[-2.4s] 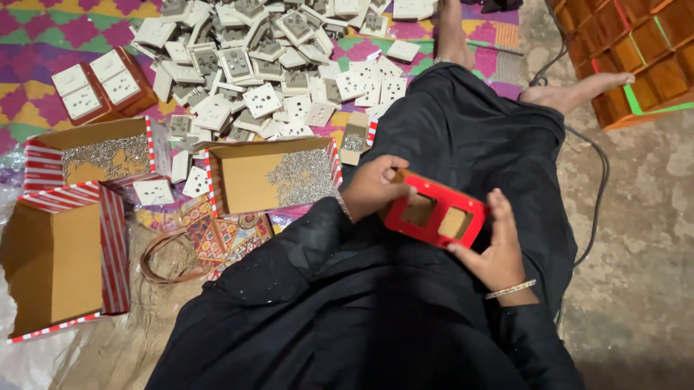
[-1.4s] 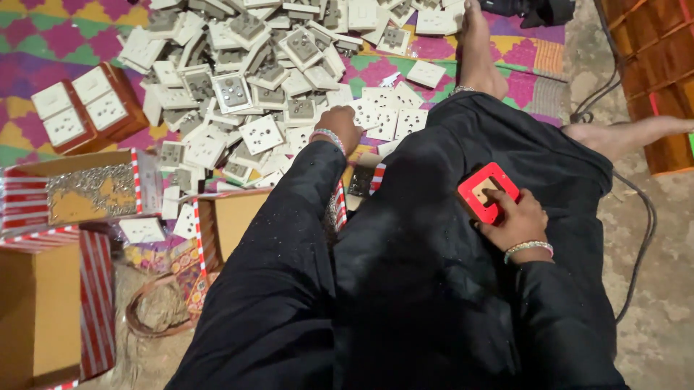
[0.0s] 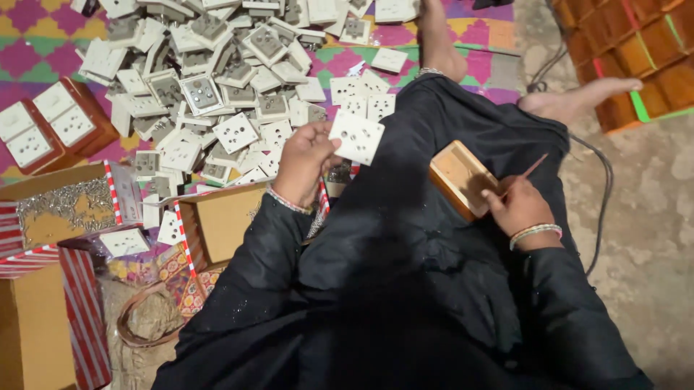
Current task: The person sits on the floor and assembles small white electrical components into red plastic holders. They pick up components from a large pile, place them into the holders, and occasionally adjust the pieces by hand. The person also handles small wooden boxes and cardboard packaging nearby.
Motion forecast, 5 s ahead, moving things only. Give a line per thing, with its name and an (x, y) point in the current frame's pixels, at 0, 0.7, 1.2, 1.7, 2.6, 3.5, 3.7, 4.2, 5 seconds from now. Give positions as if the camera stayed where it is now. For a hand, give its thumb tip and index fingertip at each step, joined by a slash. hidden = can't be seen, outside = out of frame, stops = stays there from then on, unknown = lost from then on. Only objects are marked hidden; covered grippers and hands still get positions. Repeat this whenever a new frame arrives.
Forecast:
red plastic faceplate: (523, 178) (435, 246) (384, 269) (385, 274) (424, 259) (415, 265) stops
white five-hole socket: (356, 136) (404, 225) (362, 257) (371, 271) (403, 257) (395, 265) stops
left hand: (338, 140)/(338, 127) (380, 214)/(391, 199) (348, 248)/(355, 239) (360, 263)/(366, 252) (384, 237)/(396, 226) (381, 238)/(386, 231) (383, 240)/(387, 233) (385, 294)/(413, 240) (384, 285)/(401, 242)
right hand: (490, 194)/(504, 194) (422, 267)/(419, 255) (399, 296)/(383, 275) (413, 279)/(401, 232) (436, 280)/(459, 235) (426, 289)/(447, 246) (426, 288)/(445, 246) (423, 287)/(443, 245) (421, 287)/(436, 246)

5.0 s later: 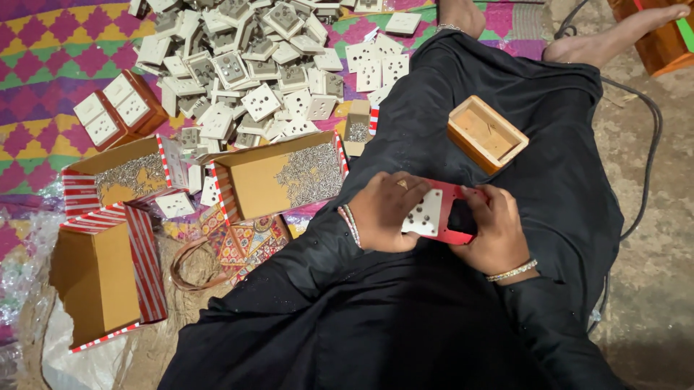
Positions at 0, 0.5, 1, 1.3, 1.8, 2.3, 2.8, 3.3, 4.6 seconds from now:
white five-hole socket: (423, 211) (426, 215) (425, 215) (427, 213) (435, 202) (425, 210) (427, 199) stops
left hand: (412, 231)/(427, 188) (412, 234)/(434, 191) (411, 235)/(433, 190) (418, 240)/(433, 181) (413, 234)/(424, 166) (402, 236)/(420, 182) (380, 110)/(375, 94) (375, 98)/(370, 98) (287, 69)/(275, 47)
right hand: (451, 235)/(462, 190) (451, 236)/(464, 196) (450, 240)/(467, 198) (446, 240)/(472, 195) (453, 251)/(477, 190) (448, 250)/(467, 195) (450, 232)/(465, 186) (455, 230)/(469, 181) (465, 236)/(471, 180)

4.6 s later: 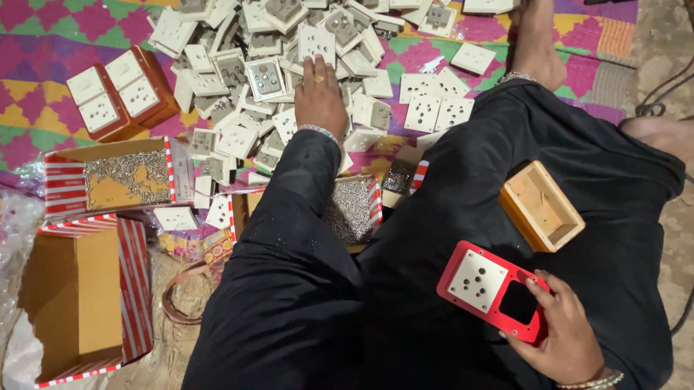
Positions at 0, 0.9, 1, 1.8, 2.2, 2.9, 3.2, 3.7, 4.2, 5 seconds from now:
red plastic faceplate: (494, 291) (505, 306) (505, 308) (502, 301) (496, 293) (500, 290) (503, 296) (499, 315) (489, 310) (478, 308)
white five-hole socket: (477, 282) (485, 298) (484, 299) (481, 289) (477, 275) (489, 272) (490, 280) hidden hidden hidden
white square switch: hidden hidden hidden (350, 19) (436, 184) (516, 315) (511, 309) (518, 334) (507, 329) (494, 329)
left hand: (335, 92)/(326, 65) outside outside (335, 41)/(326, 46) (412, 198)/(412, 197) (495, 334)/(502, 328) (499, 327)/(492, 330) (493, 349)/(557, 322) (478, 353)/(538, 314) (467, 321)/(505, 292)
right hand: (507, 333)/(529, 277) (521, 345)/(544, 293) (520, 348)/(542, 294) (509, 348)/(541, 288) (498, 340)/(549, 291) (482, 335)/(545, 299) (490, 332)/(565, 318) (481, 340)/(554, 319) (480, 340)/(552, 315) (479, 339)/(510, 299)

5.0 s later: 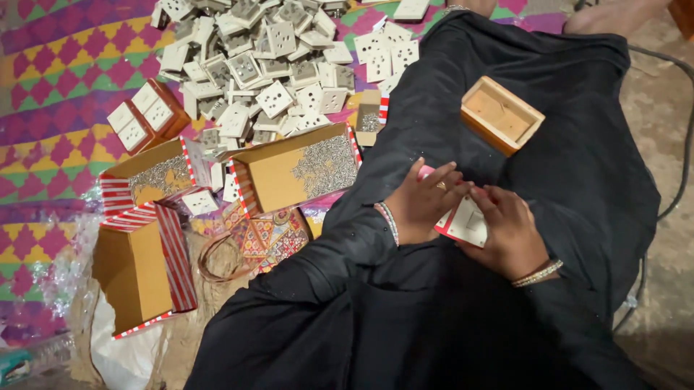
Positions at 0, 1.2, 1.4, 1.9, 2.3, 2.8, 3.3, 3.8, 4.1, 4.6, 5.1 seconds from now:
red plastic faceplate: (450, 208) (469, 195) (467, 196) (460, 200) (459, 204) (458, 205) (461, 211) (463, 215) (456, 224) (458, 214) (461, 212)
white five-hole socket: hidden (453, 187) (449, 188) (442, 194) (440, 197) (439, 197) (442, 201) (445, 204) (441, 214) (443, 203) (447, 201)
white square switch: (468, 223) (490, 214) (488, 214) (482, 217) (481, 219) (481, 219) (482, 225) (483, 231) (477, 241) (479, 230) (481, 228)
left hand: (445, 224)/(466, 184) (341, 163)/(339, 159) (341, 147)/(344, 143) (432, 170)/(431, 169) (434, 173)/(430, 170) (425, 168)/(420, 165) (340, 190)/(334, 185) (337, 180)/(330, 180) (323, 184)/(316, 183) (347, 176)/(351, 170) (389, 198)/(391, 192)
right hand: (462, 239)/(472, 190) (475, 232)/(492, 189) (473, 232)/(489, 190) (469, 236)/(480, 196) (466, 237)/(483, 201) (466, 239)/(481, 202) (469, 249)/(486, 210) (467, 248)/(487, 211) (463, 259)/(482, 222) (464, 249)/(485, 211) (465, 247)/(488, 209)

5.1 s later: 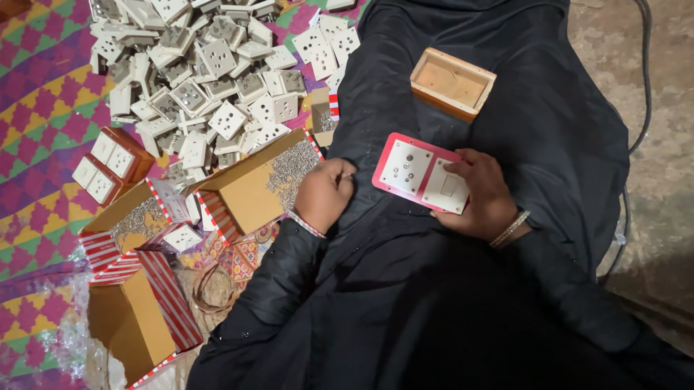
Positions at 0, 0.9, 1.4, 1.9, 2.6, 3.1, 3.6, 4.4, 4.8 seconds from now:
left hand: (349, 177)/(350, 171) (388, 193)/(389, 179) (384, 186)/(376, 166) (302, 177)/(301, 167) (309, 169)/(306, 166) (382, 163)/(385, 156) (421, 171)/(426, 171) (420, 170)/(420, 168) (422, 179)/(422, 169)
right hand: (437, 210)/(448, 165) (437, 212)/(451, 167) (438, 210)/(459, 166) (437, 211)/(454, 167) (441, 215)/(451, 171) (441, 217)/(445, 176) stops

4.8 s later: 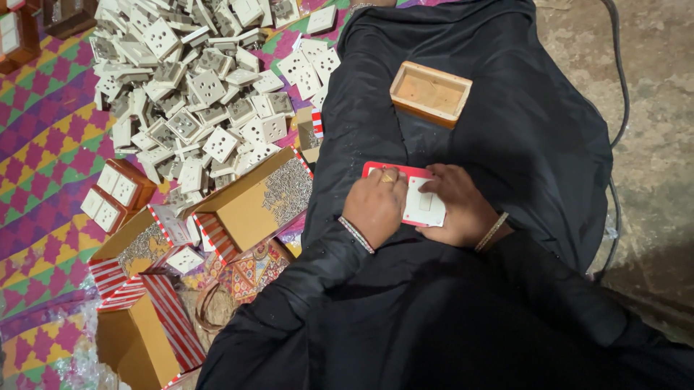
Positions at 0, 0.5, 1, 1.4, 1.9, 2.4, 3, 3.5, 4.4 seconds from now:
red plastic faceplate: (403, 195) (406, 186) (404, 187) (404, 186) (405, 186) (406, 189) (405, 182) (400, 181) (411, 192)
white five-hole socket: hidden (389, 180) (386, 182) (388, 180) (388, 179) (388, 180) (388, 175) (388, 173) (407, 178)
left hand: (400, 189)/(399, 179) (298, 170)/(297, 169) (313, 197)/(312, 193) (298, 180)/(294, 180) (379, 197)/(382, 194) (395, 204)/(395, 198) (379, 199)/(371, 184) (360, 178)/(372, 170) (309, 140)/(311, 138)
right hand: (423, 227)/(422, 186) (425, 221)/(429, 179) (424, 221)/(428, 178) (424, 221)/(429, 177) (423, 220)/(426, 178) (423, 220)/(427, 181) (421, 219)/(430, 176) (411, 231)/(415, 172) (407, 216)/(401, 165)

